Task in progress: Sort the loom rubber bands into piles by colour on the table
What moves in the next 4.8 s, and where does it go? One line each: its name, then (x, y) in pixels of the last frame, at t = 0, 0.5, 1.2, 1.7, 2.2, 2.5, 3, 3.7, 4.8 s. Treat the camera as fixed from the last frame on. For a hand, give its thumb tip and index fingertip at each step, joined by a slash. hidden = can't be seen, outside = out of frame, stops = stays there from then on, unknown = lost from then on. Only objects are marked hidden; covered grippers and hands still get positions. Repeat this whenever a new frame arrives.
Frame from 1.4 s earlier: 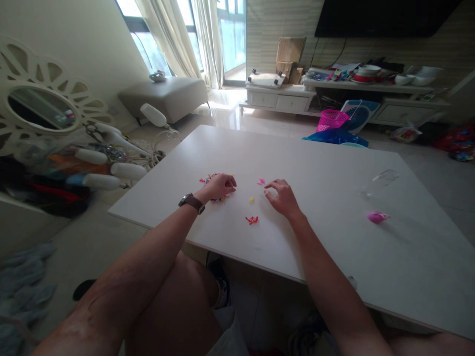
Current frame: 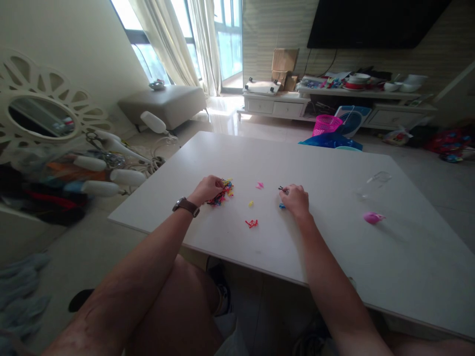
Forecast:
pink rubber band: hidden hidden (242, 194) (247, 192) (261, 186) hidden hidden hidden hidden
left hand: (223, 191)/(224, 191) (225, 200)/(224, 199) (240, 193)/(240, 194) (241, 192)/(241, 191) (229, 192)/(231, 194) (228, 198)/(229, 197) (231, 198)/(236, 195) (247, 201)/(248, 198) (227, 195)/(231, 194)
right hand: (283, 192)/(283, 192) (281, 190)/(280, 191) (247, 209)/(242, 202) (250, 203)/(246, 196) (260, 193)/(259, 187) (263, 196)/(261, 193) (262, 200)/(261, 202) (255, 205)/(252, 202) (258, 204)/(256, 204)

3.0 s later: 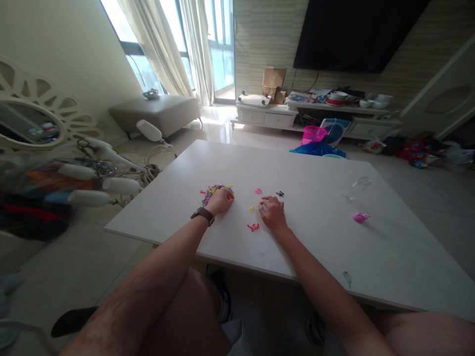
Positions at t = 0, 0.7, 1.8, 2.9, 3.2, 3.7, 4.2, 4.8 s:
yellow rubber band: hidden hidden hidden hidden (232, 202) (250, 205) hidden hidden
left hand: (230, 203)/(234, 200) (245, 206)/(246, 203) (226, 201)/(229, 200) (225, 199)/(225, 200) (231, 199)/(233, 200) (247, 203)/(248, 204) (230, 197)/(232, 196) (227, 203)/(230, 203)

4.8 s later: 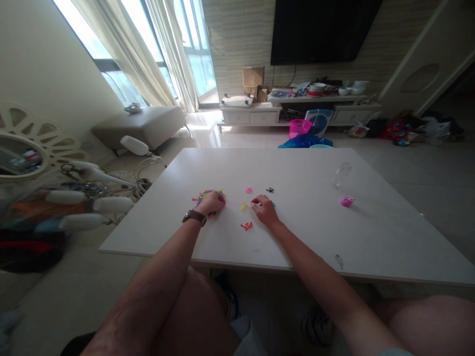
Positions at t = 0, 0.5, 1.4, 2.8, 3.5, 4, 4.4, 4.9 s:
red rubber band: hidden (223, 202) (242, 203) (242, 204) (245, 205) (248, 212) (246, 219) (245, 225)
left hand: (221, 206)/(224, 206) (221, 203)/(224, 202) (242, 205)/(243, 201) (242, 203)/(241, 203) (237, 203)/(237, 203) (222, 209)/(226, 207) (222, 208)/(224, 209) (225, 204)/(227, 203)
right hand: (253, 203)/(251, 206) (252, 204)/(251, 207) (246, 209)/(241, 207) (246, 210)/(241, 208) (247, 208)/(247, 210) (249, 213)/(246, 214) (247, 220)/(246, 221) (245, 224)/(245, 224)

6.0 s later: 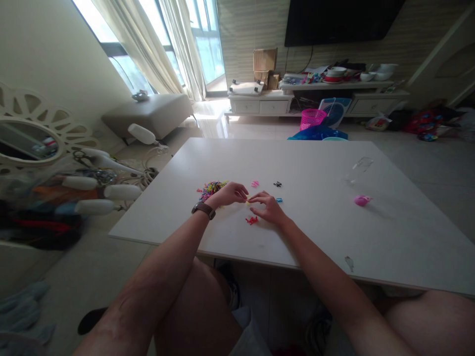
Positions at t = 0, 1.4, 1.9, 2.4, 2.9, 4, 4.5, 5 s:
red rubber band: (247, 200) (247, 199) (249, 202) (251, 213) (251, 215) hidden hidden hidden
left hand: (246, 202)/(247, 197) (247, 202)/(248, 196) (250, 201)/(250, 196) (248, 197)/(246, 197) (245, 196)/(245, 196) (237, 197)/(239, 197) (245, 198)/(246, 196) (245, 199)/(247, 196)
right hand: (251, 209)/(247, 204) (250, 208)/(253, 215) (251, 206)/(247, 206) (249, 210)/(252, 216) (249, 213)/(254, 218) (252, 203)/(251, 206) (251, 206)/(247, 201) (251, 207)/(245, 200)

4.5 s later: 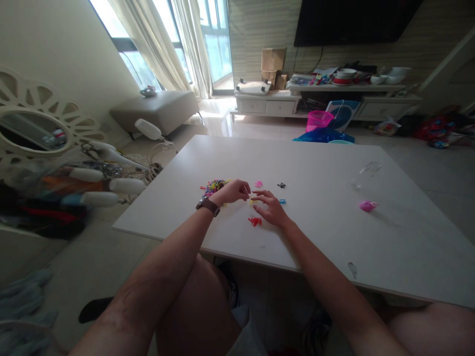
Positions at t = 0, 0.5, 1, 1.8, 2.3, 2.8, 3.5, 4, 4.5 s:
pink rubber band: (250, 194) (250, 195) (259, 186) hidden hidden hidden hidden hidden hidden
pink rubber band: hidden hidden hidden hidden hidden hidden (245, 194) (247, 194) (260, 184)
left hand: (248, 198)/(249, 196) (248, 198)/(251, 196) (240, 190)/(242, 189) (229, 201)/(233, 200) (226, 203)/(230, 201) (225, 202)/(229, 200) (245, 198)/(246, 195) (245, 194)/(244, 191) (228, 189)/(230, 188)
right hand: (254, 206)/(250, 201) (254, 207)/(248, 199) (257, 196)/(256, 185) (257, 197)/(256, 194) (255, 195)/(255, 191) (258, 197)/(256, 195) (250, 207)/(245, 200) (252, 203)/(248, 197) (258, 194)/(257, 184)

